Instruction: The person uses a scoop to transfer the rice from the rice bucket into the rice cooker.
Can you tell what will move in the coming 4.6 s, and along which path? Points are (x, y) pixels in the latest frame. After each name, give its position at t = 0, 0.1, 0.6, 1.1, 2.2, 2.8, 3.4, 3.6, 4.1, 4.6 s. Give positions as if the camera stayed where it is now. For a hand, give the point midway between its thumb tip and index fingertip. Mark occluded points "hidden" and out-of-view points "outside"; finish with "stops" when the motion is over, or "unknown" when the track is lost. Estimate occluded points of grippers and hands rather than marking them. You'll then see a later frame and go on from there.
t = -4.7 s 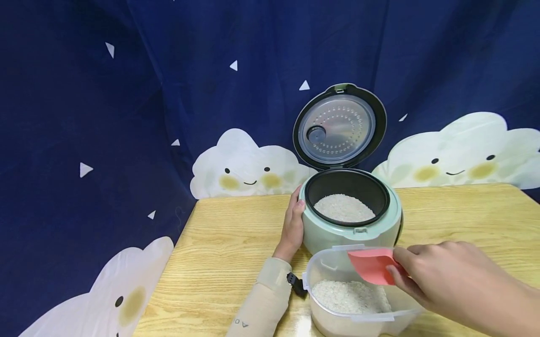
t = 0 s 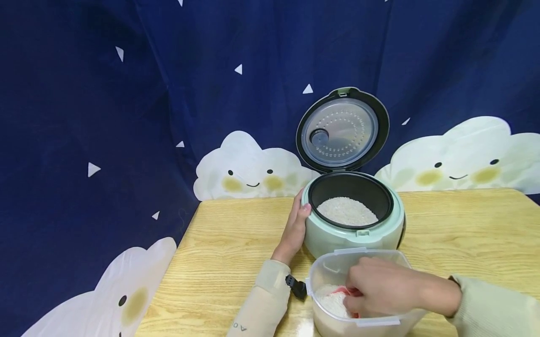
pink plastic scoop: (343, 300) (342, 300) (338, 296) (338, 294) (336, 291) (338, 286) (341, 283) (343, 283) (347, 276) (357, 275)
right hand: (356, 305) (354, 306) (350, 299) (350, 298) (352, 293) (354, 289) (363, 286) (365, 284) (372, 279) (382, 278)

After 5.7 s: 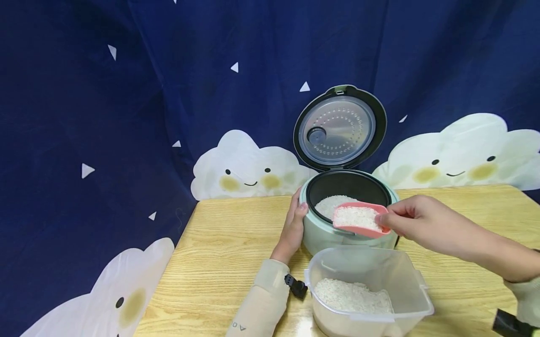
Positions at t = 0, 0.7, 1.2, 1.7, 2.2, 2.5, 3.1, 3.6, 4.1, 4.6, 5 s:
pink plastic scoop: (363, 219) (357, 182) (356, 186) (354, 188) (354, 193) (355, 194) (354, 194) (354, 193) (353, 194) (355, 193) (356, 188)
right hand: (387, 229) (377, 191) (375, 193) (372, 195) (370, 199) (370, 199) (370, 198) (368, 199) (369, 199) (372, 199) (374, 198)

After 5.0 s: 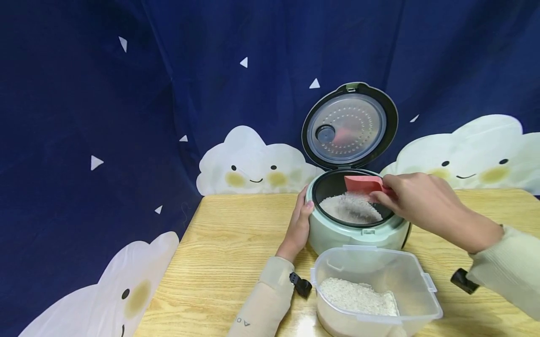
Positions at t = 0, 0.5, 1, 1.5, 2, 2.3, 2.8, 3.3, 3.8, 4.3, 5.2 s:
pink plastic scoop: (365, 188) (368, 191) (371, 201) (371, 247) (369, 288) (378, 294) (373, 303) (372, 304) (369, 303) (366, 302) (364, 300)
right hand: (383, 198) (392, 200) (397, 212) (397, 257) (383, 291) (390, 286) (380, 293) (379, 291) (379, 291) (375, 295) (373, 302)

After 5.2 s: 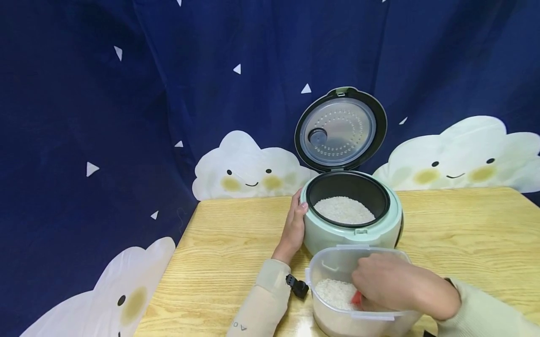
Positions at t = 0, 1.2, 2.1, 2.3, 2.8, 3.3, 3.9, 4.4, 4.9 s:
pink plastic scoop: (358, 299) (353, 298) (353, 298) (353, 297) (353, 298) (352, 297) (344, 295) (340, 294) (336, 294)
right hand: (367, 300) (364, 302) (360, 305) (361, 305) (364, 304) (365, 299) (357, 300) (347, 301) (344, 297)

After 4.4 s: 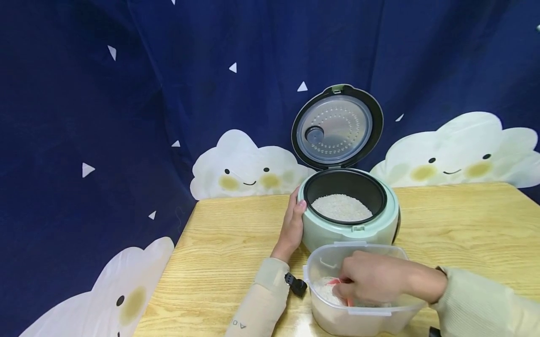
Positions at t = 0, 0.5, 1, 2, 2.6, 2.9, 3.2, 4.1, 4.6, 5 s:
pink plastic scoop: (337, 291) (334, 291) (334, 290) (333, 289) (333, 284) (334, 280) (336, 277) (347, 267) (361, 252) (368, 231)
right hand: (345, 298) (341, 293) (341, 293) (343, 291) (348, 286) (350, 279) (354, 276) (371, 264) (387, 253) (385, 237)

